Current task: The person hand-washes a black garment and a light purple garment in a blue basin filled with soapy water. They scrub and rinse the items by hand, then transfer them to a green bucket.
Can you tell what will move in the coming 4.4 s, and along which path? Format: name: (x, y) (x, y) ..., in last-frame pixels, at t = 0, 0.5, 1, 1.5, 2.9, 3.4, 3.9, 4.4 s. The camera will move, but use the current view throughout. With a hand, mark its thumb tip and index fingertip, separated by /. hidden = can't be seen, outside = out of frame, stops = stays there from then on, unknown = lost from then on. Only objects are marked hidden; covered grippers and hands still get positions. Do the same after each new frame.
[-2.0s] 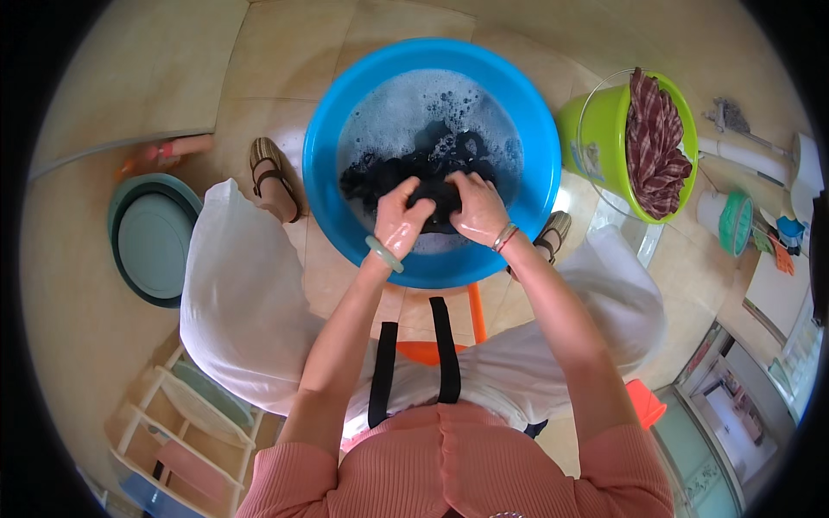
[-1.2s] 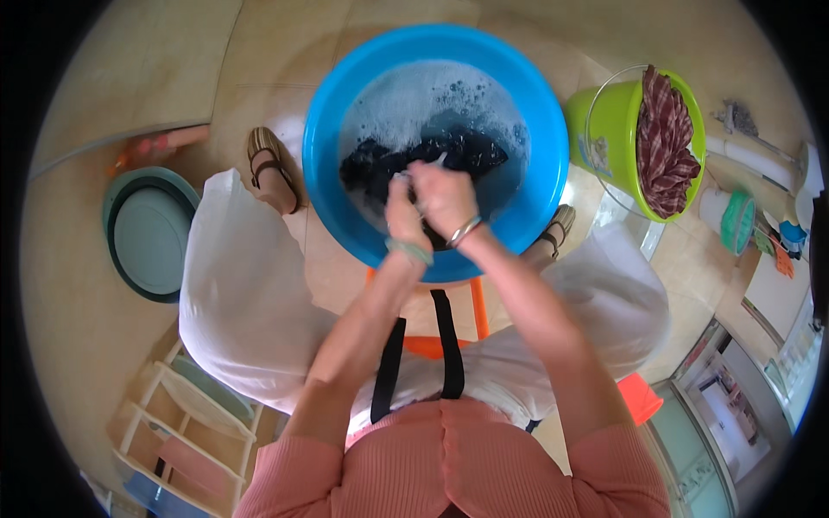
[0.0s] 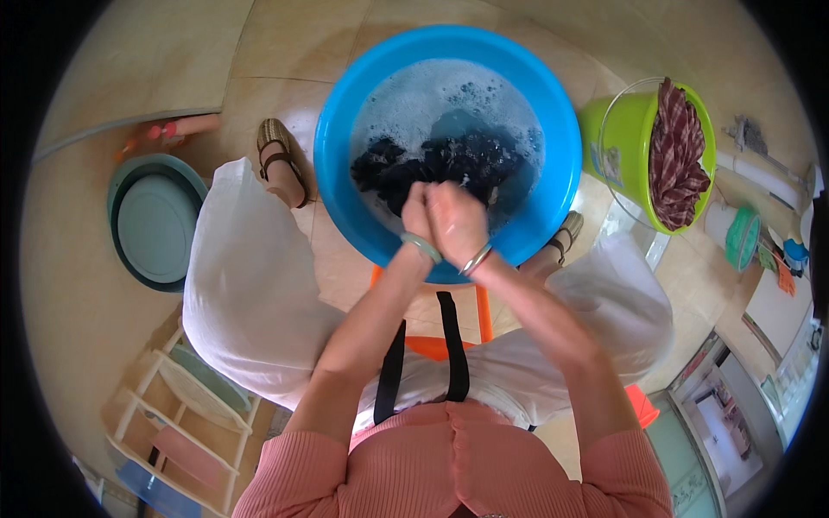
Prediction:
black garment: (437, 168) (450, 182) (439, 175) (417, 173) (429, 180) (439, 181) (449, 175) (430, 178)
left hand: (426, 182)/(435, 191) (434, 169)/(409, 146) (399, 148)/(398, 129) (440, 171)/(439, 182) (453, 186)/(456, 195) (455, 187)/(457, 164) (409, 157)/(402, 134) (448, 145)/(460, 147)
right hand: (430, 193)/(434, 201) (494, 147)/(490, 171) (477, 178)/(479, 154) (429, 173)/(440, 184) (465, 171)/(469, 179) (477, 186)/(471, 164) (511, 155)/(518, 130) (397, 239)/(408, 234)

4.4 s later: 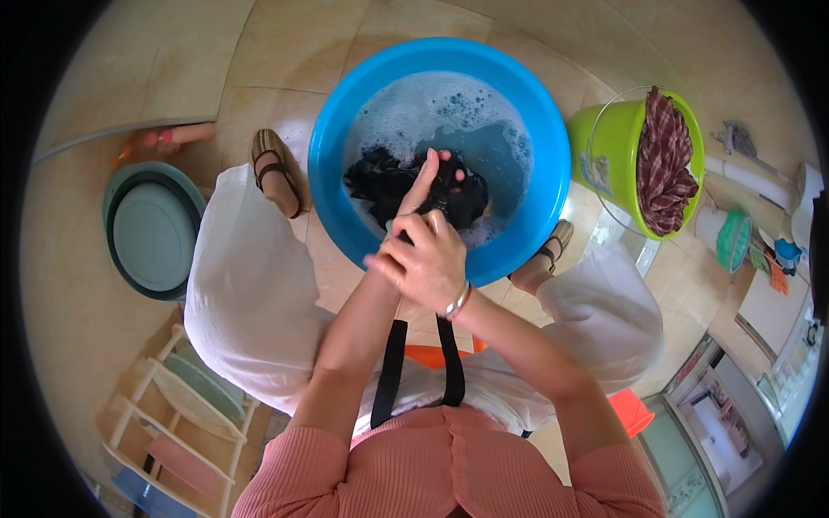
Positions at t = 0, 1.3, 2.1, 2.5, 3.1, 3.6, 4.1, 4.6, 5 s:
black garment: (421, 189) (428, 188) (419, 182) (435, 186) (417, 184) (438, 167) (430, 181) (447, 156) (439, 172)
left hand: (439, 156)/(451, 159) (453, 185)/(456, 203) (432, 185)/(434, 191) (432, 159)/(439, 172) (427, 154)/(437, 165) (420, 113)/(419, 114) (436, 117)/(428, 117) (437, 108)/(463, 115) (421, 115)/(430, 120)
right hand: (389, 249)/(400, 244) (486, 164)/(483, 182) (413, 195)/(423, 207) (473, 152)/(470, 161) (443, 141)/(449, 154) (488, 124)/(493, 117) (445, 139)/(447, 138) (407, 138)/(427, 146) (478, 116)/(485, 119)

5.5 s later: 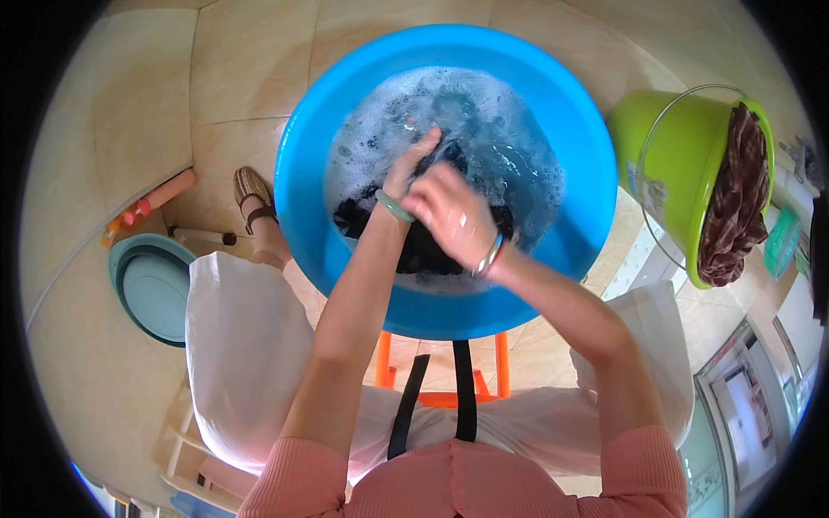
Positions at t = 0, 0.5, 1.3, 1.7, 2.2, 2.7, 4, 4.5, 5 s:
black garment: (427, 224) (418, 218) (429, 222) (444, 205) (438, 194) (421, 218) (417, 175) (420, 205) (422, 205)
left hand: (438, 133)/(431, 114) (420, 143)/(448, 151) (415, 130)/(425, 122) (414, 138)/(442, 132) (393, 133)/(404, 125) (421, 130)/(435, 125) (393, 216)/(393, 205) (411, 206)/(423, 197) (390, 192)/(405, 181)
right hand: (417, 197)/(427, 191) (387, 193)/(406, 199) (424, 183)/(435, 163) (364, 222)/(385, 226) (486, 126)/(494, 115) (404, 205)/(412, 198) (435, 224)/(442, 220) (448, 312)/(453, 301) (506, 223)/(512, 222)

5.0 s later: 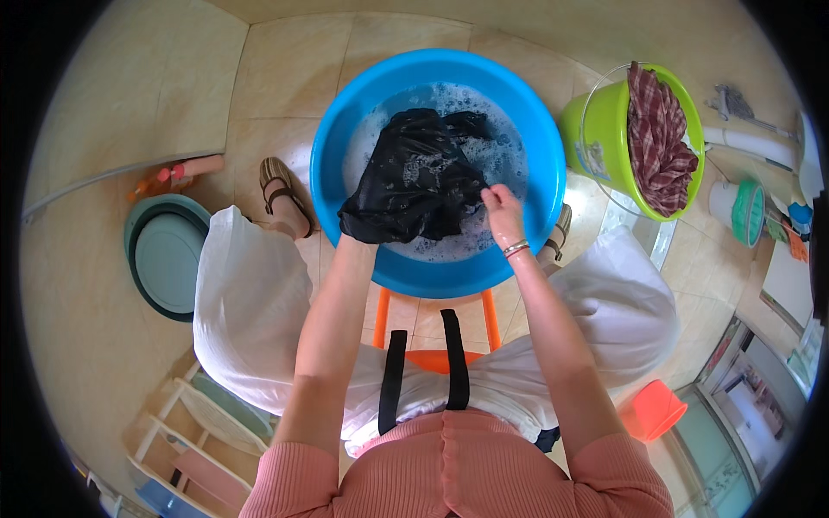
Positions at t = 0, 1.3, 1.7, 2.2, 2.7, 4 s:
black garment: (417, 180) (439, 188) (433, 185) (444, 180) (462, 181) (456, 196)
left hand: (393, 168)/(404, 164) (384, 170)/(388, 179) (387, 175)/(380, 175) (427, 191)/(426, 173) (439, 210)/(434, 206) (449, 243)/(444, 236)
right hand: (482, 191)/(487, 194) (523, 173)/(521, 168) (512, 175)/(511, 169) (489, 182)/(490, 177) (480, 233)/(479, 218) (469, 250)/(478, 248)

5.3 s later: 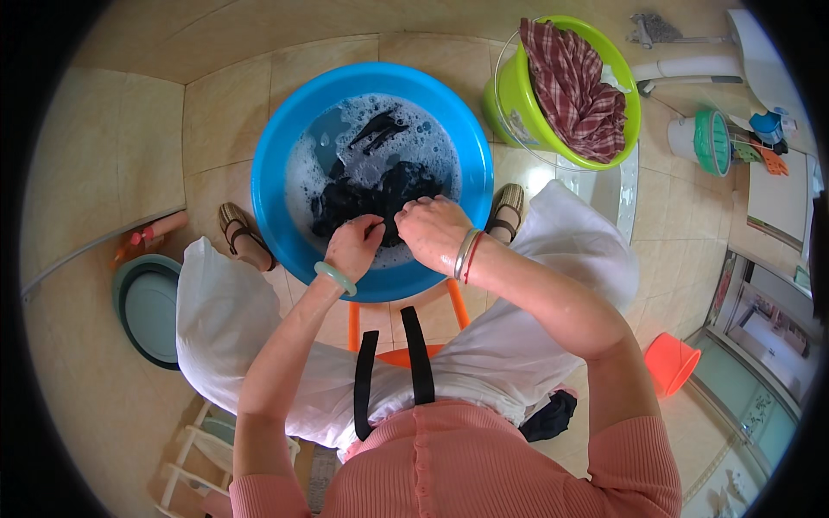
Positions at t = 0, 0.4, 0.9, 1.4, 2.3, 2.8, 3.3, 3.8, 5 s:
black garment: (378, 198) (376, 205) (364, 210) (366, 211) (369, 214) (355, 202) (368, 213) (378, 211) (360, 201)
left hand: (379, 227)/(378, 222) (369, 214)/(376, 215) (333, 189)/(343, 186) (336, 190)/(345, 188) (353, 194)/(356, 191) (316, 165)/(341, 176) (346, 179)/(362, 184) (336, 194)/(349, 200) (302, 188)/(333, 176)
right hand: (412, 231)/(411, 228) (406, 218)/(400, 199) (386, 206)/(401, 203) (388, 208)/(403, 205) (391, 198)/(403, 197) (364, 191)/(370, 178) (351, 185)/(359, 195) (329, 215)/(337, 216) (386, 237)/(399, 231)

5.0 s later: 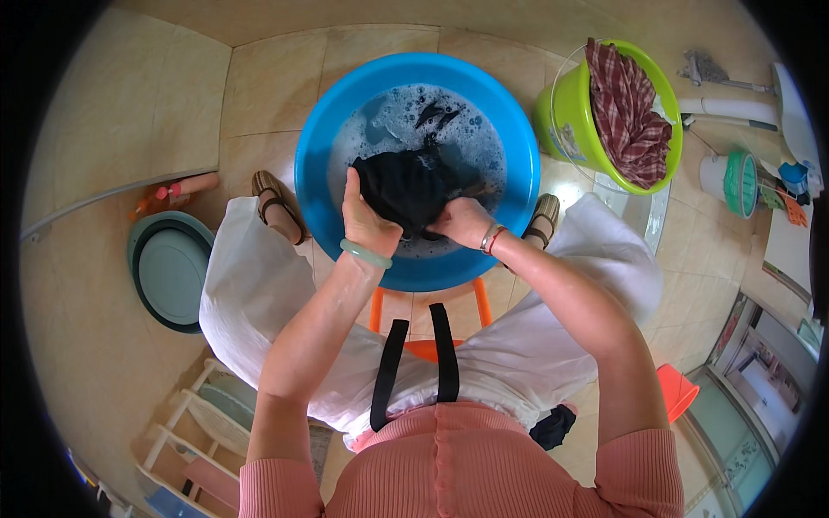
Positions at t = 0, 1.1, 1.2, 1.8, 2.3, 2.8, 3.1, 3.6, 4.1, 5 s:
black garment: (408, 188) (439, 179) (436, 184) (417, 186) (432, 180) (419, 180) (443, 193) (440, 192) (434, 223) (437, 218)
left hand: (354, 166)/(385, 159) (408, 187)/(419, 157) (402, 176)/(406, 163) (384, 141)/(403, 148) (399, 171)/(414, 169) (387, 178)/(391, 177) (412, 166)/(427, 181) (410, 191)/(409, 182) (439, 203)/(449, 179) (439, 172)/(444, 186)
right hand: (427, 228)/(440, 224) (484, 143)/(472, 149) (461, 158)/(471, 135) (400, 215)/(401, 166) (401, 177)/(409, 173) (373, 195)/(387, 194) (447, 134)/(454, 155) (465, 200)/(476, 223) (424, 304)/(454, 294) (422, 319)/(451, 310)

